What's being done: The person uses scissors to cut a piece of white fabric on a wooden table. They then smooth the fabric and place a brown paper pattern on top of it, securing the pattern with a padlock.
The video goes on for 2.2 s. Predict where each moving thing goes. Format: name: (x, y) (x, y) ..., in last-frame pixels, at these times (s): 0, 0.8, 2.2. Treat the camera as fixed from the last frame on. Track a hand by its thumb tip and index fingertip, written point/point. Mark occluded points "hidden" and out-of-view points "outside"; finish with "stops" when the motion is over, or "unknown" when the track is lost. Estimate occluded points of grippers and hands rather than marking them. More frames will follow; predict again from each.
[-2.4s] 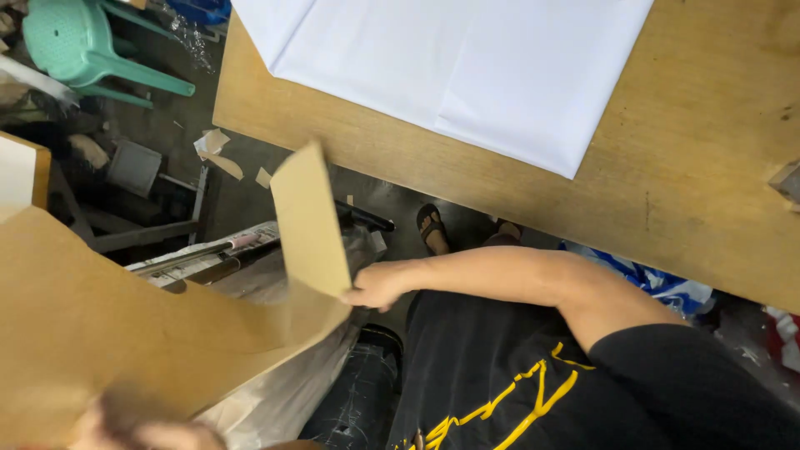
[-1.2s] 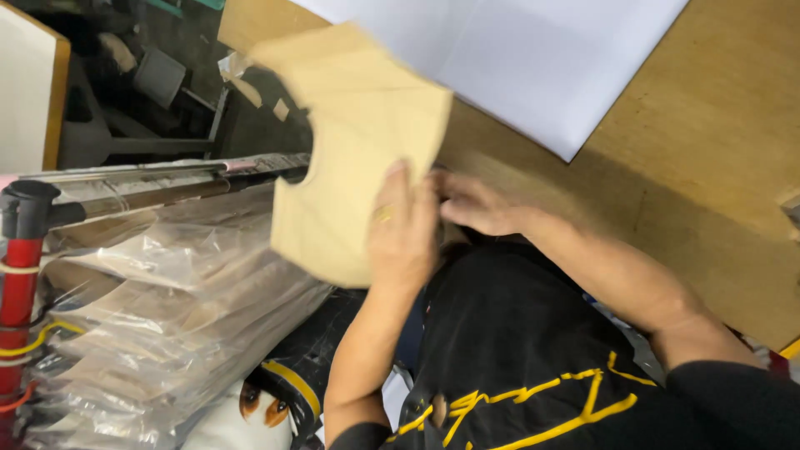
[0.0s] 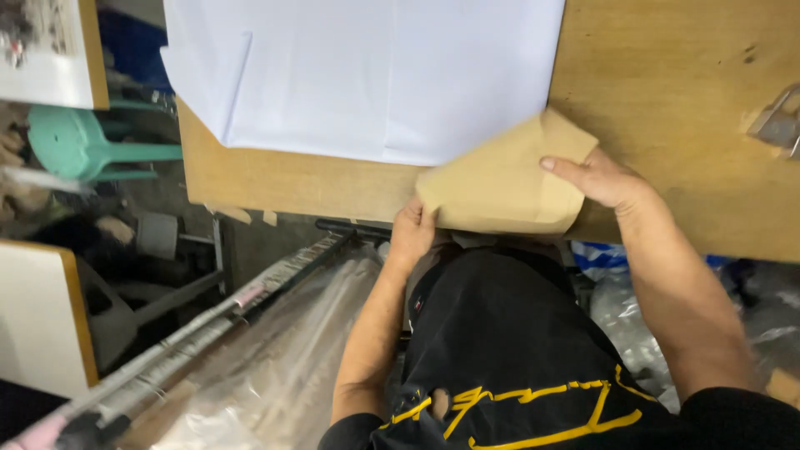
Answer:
brown paper pattern: (506, 181) (478, 145) (644, 156)
left hand: (435, 197)/(443, 199) (411, 175)/(412, 179) (547, 191)/(545, 173)
right hand: (542, 157)/(543, 150) (532, 144)/(534, 147) (728, 162)/(729, 165)

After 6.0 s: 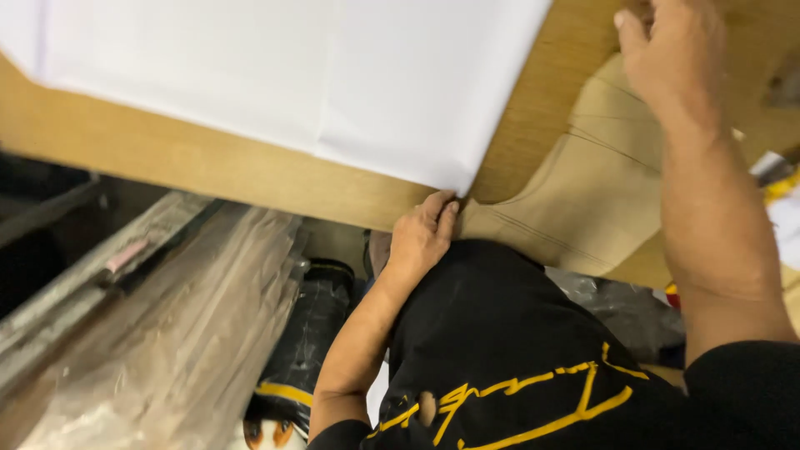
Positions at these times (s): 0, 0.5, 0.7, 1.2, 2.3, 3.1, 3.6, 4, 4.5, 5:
brown paper pattern: (594, 188) (611, 193) (614, 210) (504, 199) (397, 149) (401, 147) (406, 151) (477, 187) (630, 154) (633, 135)
left hand: (453, 207)/(451, 192) (534, 183)/(532, 147) (536, 212)/(533, 161) (419, 209)/(414, 209) (339, 161)/(323, 172) (338, 160)/(321, 172) (342, 161)/(326, 170) (423, 214)/(421, 210) (620, 80)/(599, 85) (526, 191)/(548, 169)
right hand: (622, 14)/(647, 23) (654, 89)/(655, 85) (704, 133)/(700, 122) (568, 92)/(601, 84) (415, 128)/(455, 84) (432, 110)/(483, 64) (434, 119)/(485, 77) (538, 241)/(581, 229) (549, 208)/(595, 186) (621, 201)/(667, 197)

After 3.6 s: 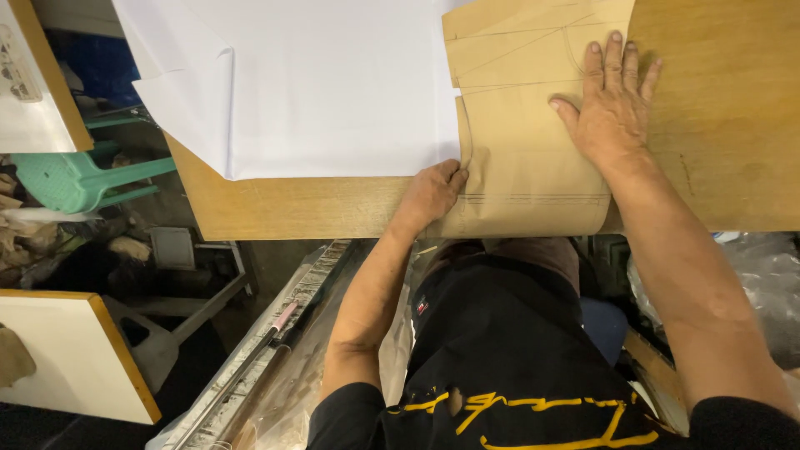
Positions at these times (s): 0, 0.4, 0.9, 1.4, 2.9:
brown paper pattern: (531, 138) (631, 137) outside outside outside
left hand: (465, 172)/(451, 186) (570, 189)/(563, 190) outside (681, 139)/(703, 105) (560, 153)/(560, 118)
right hand: (551, 100)/(594, 44) (724, 181)/(783, 152) (719, 149)/(776, 105) outside (597, 86)/(609, 35)

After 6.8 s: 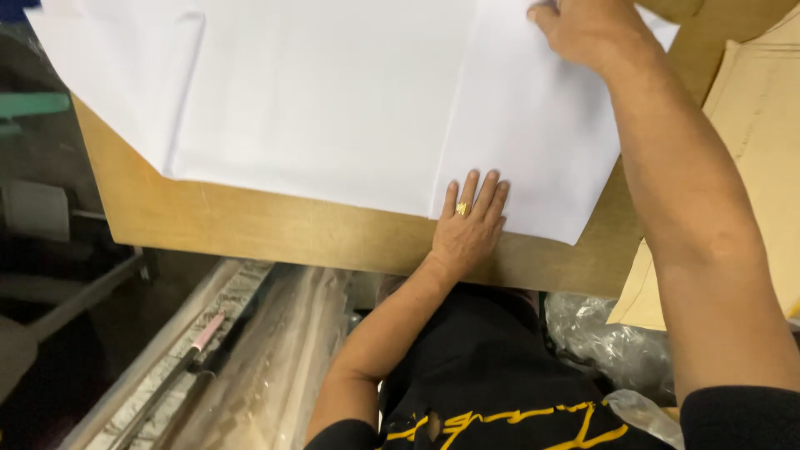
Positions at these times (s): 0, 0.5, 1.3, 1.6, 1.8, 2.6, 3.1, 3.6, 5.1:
brown paper pattern: (756, 150) (756, 150) (756, 150) (756, 150) (756, 150) (756, 150) (756, 150) (756, 150) (677, 289)
white fabric: (350, 100) (353, 74) (324, 54) (324, 54) (318, 59) (314, 61) (290, 42) stops
left hand: (504, 213)/(505, 184) (501, 209)/(505, 176) (528, 0)/outside (546, 25)/(541, 22) (547, 74)/(542, 72) (570, 48)/(560, 48) (552, 95)/(564, 62) (541, 102)/(555, 64) (647, 347)/(627, 276)
right hand: (534, 10)/(551, 15) outside/(541, 4) (540, 113)/(564, 62) (543, 109)/(564, 57) (538, 113)/(562, 69) (542, 104)/(568, 63) (541, 112)/(567, 61) (714, 139)/(747, 112) (686, 342)/(685, 326)

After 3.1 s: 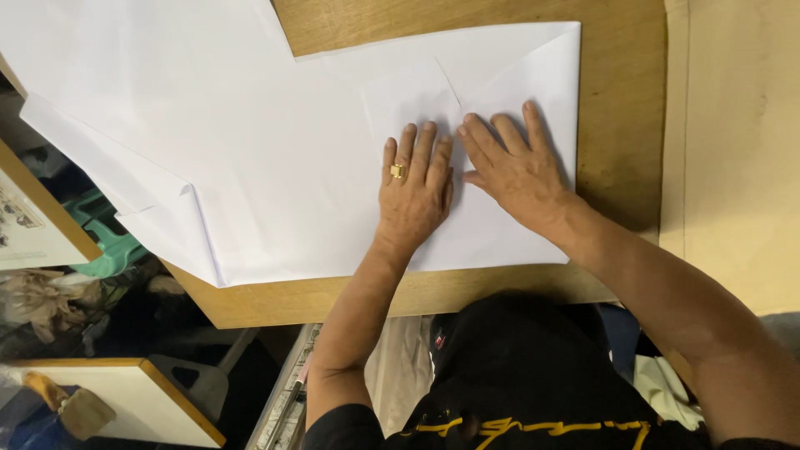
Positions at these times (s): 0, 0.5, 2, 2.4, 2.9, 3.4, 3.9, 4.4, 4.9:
brown paper pattern: (738, 138) (738, 138) (689, 311) (516, 296) (504, 268) (492, 254) (484, 254) (489, 257) (484, 250)
left hand: (453, 166)/(449, 136) (450, 171)/(447, 136) (561, 432)/(566, 338) (448, 356)/(451, 341) (432, 326)/(432, 315) (429, 328)/(427, 321) (419, 326)/(427, 318) (423, 318)/(428, 308) (395, 328)/(389, 320)
right hand: (463, 170)/(460, 126) (674, 140)/(704, 101) (773, 339)/(775, 316) (599, 330)/(601, 315) (562, 332)/(568, 315) (566, 305)/(566, 300) (561, 311)/(563, 309) (543, 274)/(544, 250) (479, 252)/(483, 209)

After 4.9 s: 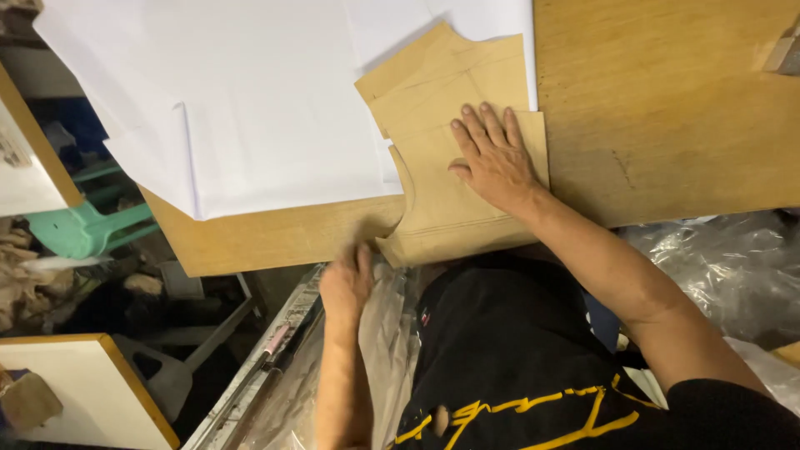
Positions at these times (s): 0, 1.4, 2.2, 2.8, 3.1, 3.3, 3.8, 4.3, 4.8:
brown paper pattern: (456, 162) (474, 142) (468, 138) (464, 131) (478, 130) (474, 135) (466, 127) (473, 127) (479, 129)
left hand: (371, 248)/(366, 246) (406, 56)/(407, 55) (408, 54)/(402, 53) (406, 52)/(399, 53) (392, 79)/(400, 64) (500, 139)/(490, 103) (501, 138)/(503, 108) (513, 139)/(511, 99) (412, 77)/(400, 40)
right hand: (453, 172)/(455, 125) (509, 112)/(515, 57) (510, 109)/(516, 59) (518, 109)/(517, 57) (518, 101)/(519, 50) (519, 107)/(524, 56) (537, 87)/(522, 56) (532, 92)/(524, 52) (528, 101)/(524, 51)

